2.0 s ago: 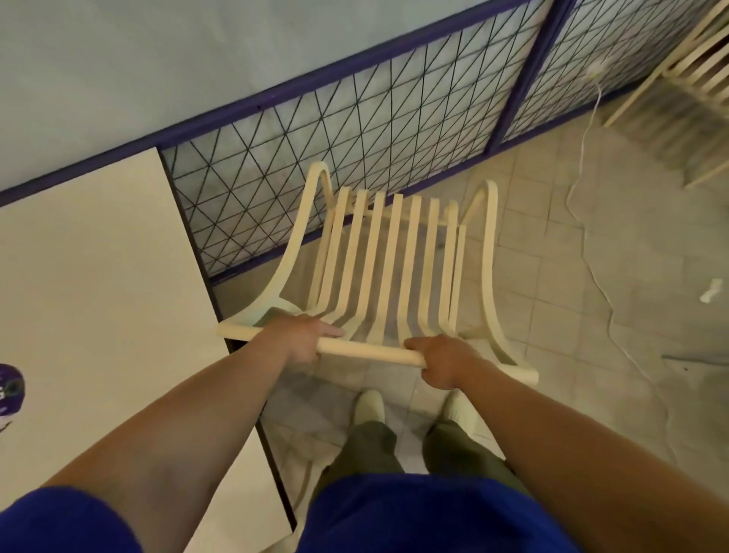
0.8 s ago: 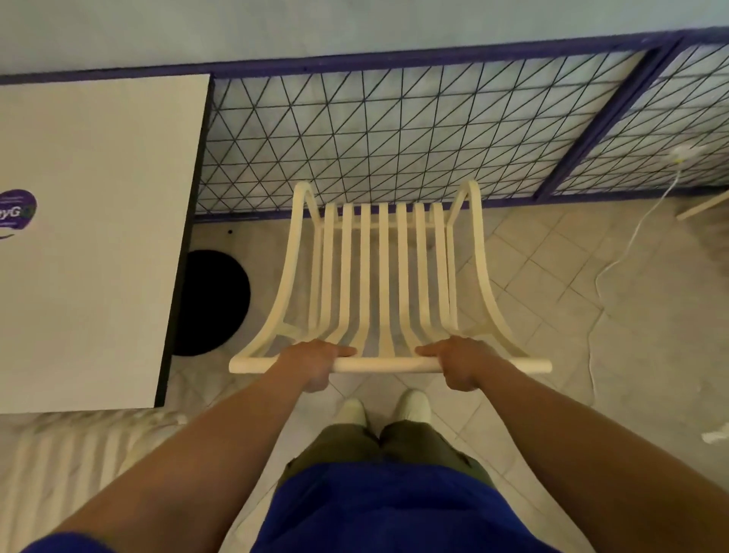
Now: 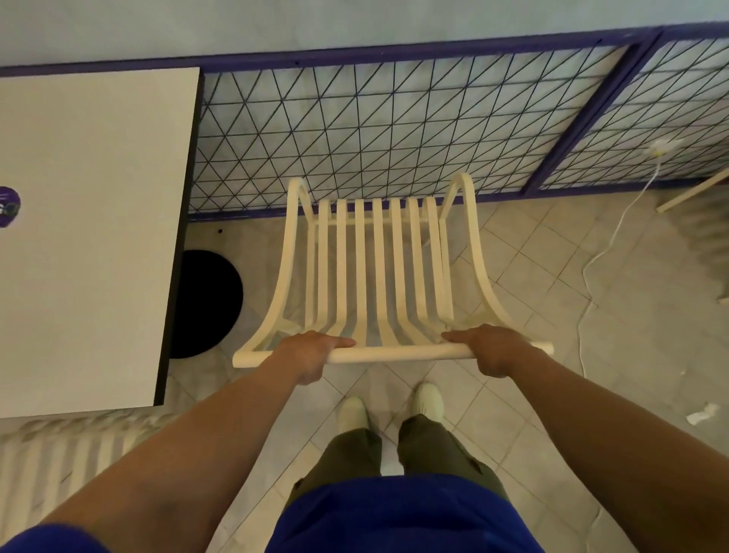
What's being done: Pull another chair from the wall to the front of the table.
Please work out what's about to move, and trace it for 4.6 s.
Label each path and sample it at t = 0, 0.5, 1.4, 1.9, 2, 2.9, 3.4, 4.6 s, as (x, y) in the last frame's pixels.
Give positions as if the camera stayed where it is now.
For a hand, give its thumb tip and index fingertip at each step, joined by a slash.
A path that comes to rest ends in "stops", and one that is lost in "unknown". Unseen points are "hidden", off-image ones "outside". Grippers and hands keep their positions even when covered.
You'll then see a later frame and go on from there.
cream slatted armchair: (382, 285) (374, 283) (397, 270) (391, 275) (390, 276) (400, 259) (413, 253) (427, 265)
left hand: (316, 361)/(354, 336) (316, 364)/(353, 334) (393, 376)/(403, 331) (402, 364)/(405, 330) (400, 365)/(405, 329) (405, 363)/(406, 322) (425, 360)/(423, 315) (485, 346)/(464, 305)
right hand: (477, 359)/(442, 329) (477, 350)/(435, 329) (507, 273)/(461, 275) (494, 287)/(469, 293) (494, 286)/(468, 292) (497, 271)/(454, 278) (514, 259)/(467, 269) (515, 213)/(479, 226)

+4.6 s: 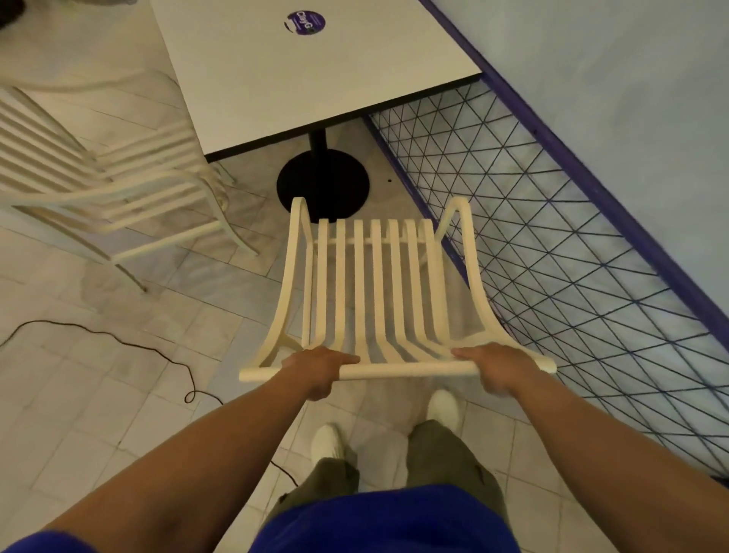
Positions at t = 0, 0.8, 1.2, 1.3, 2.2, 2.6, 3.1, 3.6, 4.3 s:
cream slatted armchair: (380, 302) (430, 279) (434, 281) (435, 279) (452, 266) (466, 256) (470, 235) (464, 201) (459, 184)
left hand: (321, 382)/(357, 353) (404, 377)/(424, 338) (413, 379)/(431, 339) (413, 379)/(430, 338) (424, 377)/(439, 333) (447, 359)/(458, 317) (451, 329)/(463, 291) (440, 281)/(454, 250) (429, 261)/(441, 231)
right hand: (482, 378)/(449, 346) (541, 319)/(496, 312) (546, 318)/(503, 308) (544, 320)/(504, 308) (551, 313)/(502, 307) (572, 293)/(522, 289) (569, 265)/(522, 265) (555, 227)/(510, 226) (542, 211)/(501, 209)

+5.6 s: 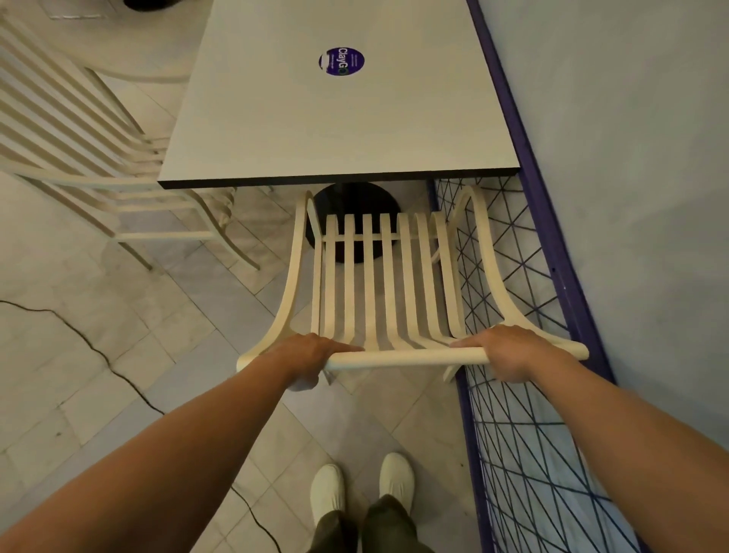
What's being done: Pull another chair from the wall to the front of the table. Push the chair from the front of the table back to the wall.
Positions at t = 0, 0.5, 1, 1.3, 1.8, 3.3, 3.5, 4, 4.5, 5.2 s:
cream slatted armchair: (390, 291) (391, 296) (391, 289) (391, 285) (332, 303) stops
left hand: (316, 374)/(357, 342) (321, 382)/(358, 349) (322, 374)/(359, 337) (343, 379)/(352, 333) (320, 385)/(325, 342) outside outside outside outside outside
right hand: (494, 363)/(446, 339) (498, 373)/(449, 346) (498, 361)/(453, 336) (474, 369)/(449, 327) (373, 383)/(365, 337) outside/(15, 272) outside outside outside outside

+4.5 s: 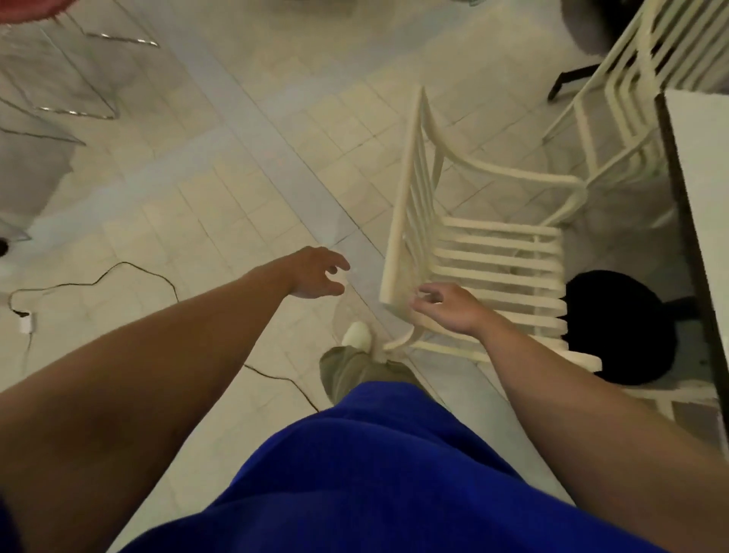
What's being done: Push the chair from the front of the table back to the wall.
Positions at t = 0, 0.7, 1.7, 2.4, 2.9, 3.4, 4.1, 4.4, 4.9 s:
cream slatted armchair: (473, 268) (473, 268) (471, 258) (522, 264) (548, 264) (566, 264) stops
left hand: (344, 287)/(348, 268) (421, 177)/(441, 176) (414, 154)/(427, 185) (479, 158)/(492, 187) (513, 163)/(527, 191) (533, 158)/(546, 187) (537, 143)/(552, 180) (537, 146)/(551, 181) (535, 149)/(549, 184)
right hand: (406, 299)/(418, 288) (414, 202)/(432, 219) (398, 252)/(423, 230) (467, 258)/(489, 237) (509, 264)/(531, 241) (531, 262)/(551, 240) (530, 273)/(553, 247) (529, 276)/(553, 251) (524, 280)/(549, 255)

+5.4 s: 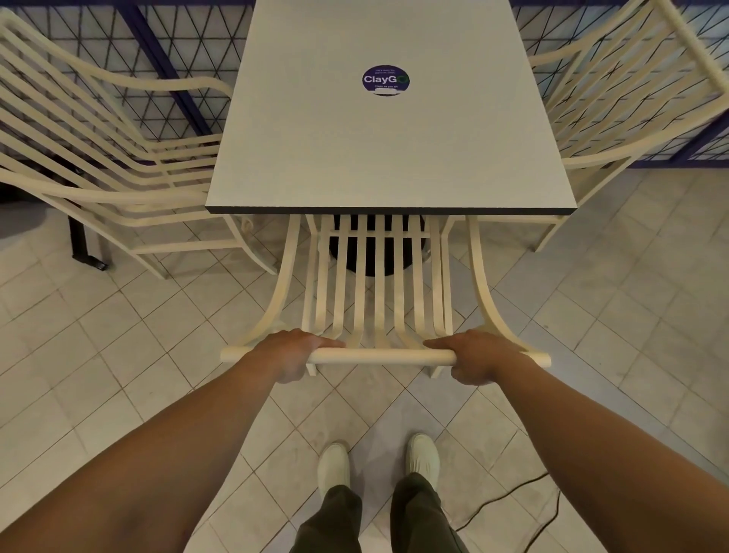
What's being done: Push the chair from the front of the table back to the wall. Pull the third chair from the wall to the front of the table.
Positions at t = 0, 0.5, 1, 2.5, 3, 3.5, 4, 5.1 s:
cream slatted armchair: (379, 291) (379, 291) (379, 285) (325, 250) stops
left hand: (297, 356)/(345, 339) (298, 358)/(347, 341) (340, 386)/(348, 337) outside outside outside outside outside
right hand: (452, 365)/(424, 339) (459, 366)/(421, 340) (438, 381)/(426, 336) outside/(90, 516) outside outside outside outside

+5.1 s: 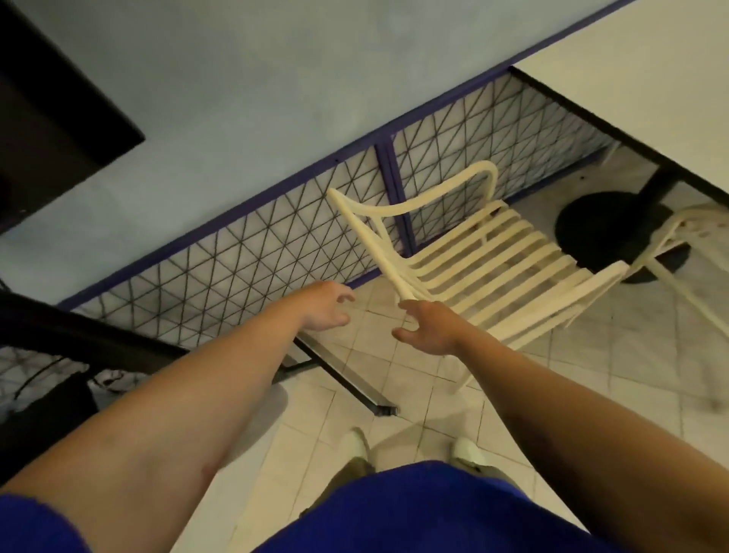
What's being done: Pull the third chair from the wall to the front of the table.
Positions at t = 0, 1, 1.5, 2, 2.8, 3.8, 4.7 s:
cream slatted armchair: (467, 268) (464, 272) (472, 255) (485, 234) (502, 219) stops
left hand: (349, 319)/(356, 295) (364, 229)/(387, 243) (377, 212)/(402, 224) (396, 185)/(422, 196) (416, 172)/(435, 177) (411, 162)/(441, 173) (411, 158)/(440, 170)
right hand: (391, 329)/(402, 299) (417, 326)/(412, 289) (435, 298)/(430, 266) (456, 259)/(451, 227) (475, 232)/(470, 205) (474, 229)/(473, 203) (467, 226)/(469, 201)

